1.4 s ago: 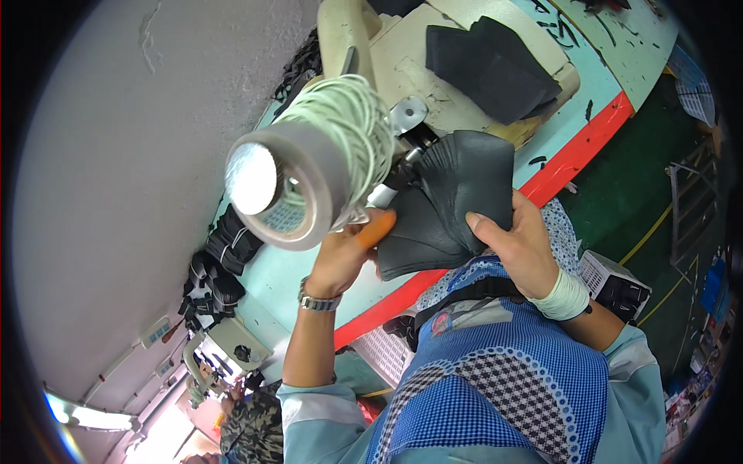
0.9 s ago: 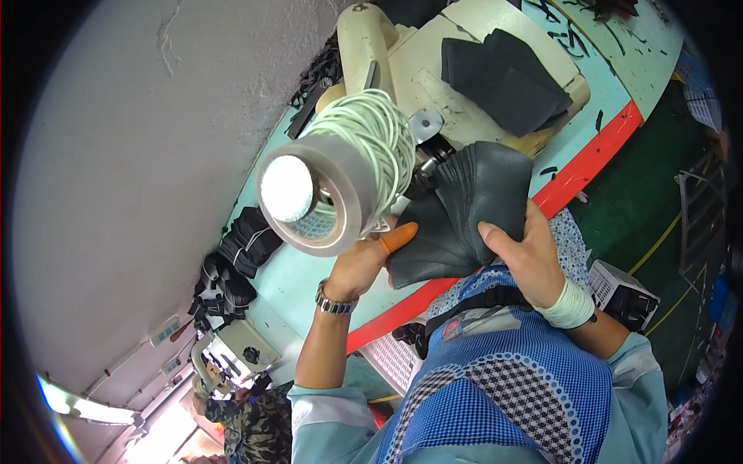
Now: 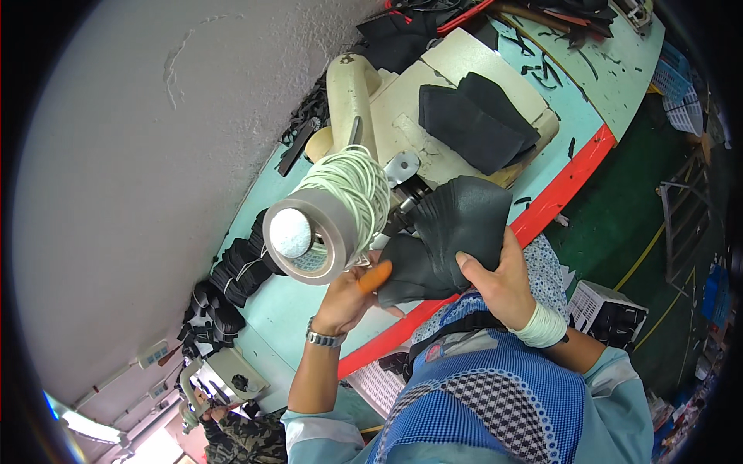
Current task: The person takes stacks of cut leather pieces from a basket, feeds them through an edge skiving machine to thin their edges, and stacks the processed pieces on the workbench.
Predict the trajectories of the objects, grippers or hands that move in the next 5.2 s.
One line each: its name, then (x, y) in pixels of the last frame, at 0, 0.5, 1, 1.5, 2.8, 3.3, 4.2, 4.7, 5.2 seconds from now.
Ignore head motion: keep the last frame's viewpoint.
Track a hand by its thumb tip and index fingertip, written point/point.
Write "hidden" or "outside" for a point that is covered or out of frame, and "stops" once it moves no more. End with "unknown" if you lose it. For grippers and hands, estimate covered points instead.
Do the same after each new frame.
stack of black leather pieces: (450, 238) (455, 233) (467, 227) (426, 303) (515, 122) (597, 157) (565, 177) (435, 308) (338, 324)
pile of dark gray leather pieces: (476, 122) (476, 122) (476, 122) (476, 122) (502, 67) hidden hidden hidden hidden
left hand: (379, 255)/(393, 258) (391, 261)/(396, 265) (403, 259)/(408, 276) (383, 337)/(434, 252) (502, 80)/(497, 95) (627, 171)/(540, 136) (543, 281)/(539, 259) (474, 384)/(477, 377) (412, 392)/(410, 384)
right hand: (461, 257)/(471, 232) (465, 256)/(477, 232) (470, 259)/(481, 236) (446, 362)/(437, 353) (511, 98)/(514, 83) (612, 192)/(580, 140) (567, 210)/(546, 176) (400, 341)/(426, 273) (318, 356)/(339, 284)

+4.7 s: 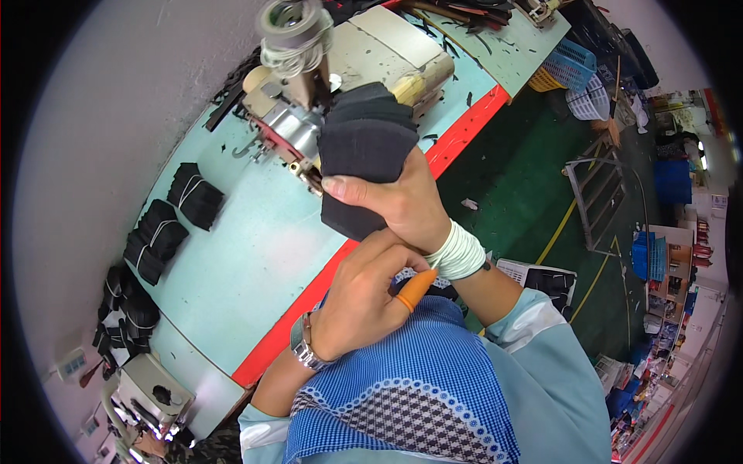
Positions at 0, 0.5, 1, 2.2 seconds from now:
stack of black leather pieces: (363, 153) (263, 190) (244, 194) (257, 250)
white elastic band: hidden hidden (354, 297) (257, 285)
left hand: (424, 276)/(424, 259) (354, 298)/(349, 281) (351, 326)/(341, 317) (207, 296)/(202, 317)
right hand: (332, 189)/(351, 129) (238, 239)/(267, 151) (225, 236)/(249, 157) (266, 302)/(253, 225)

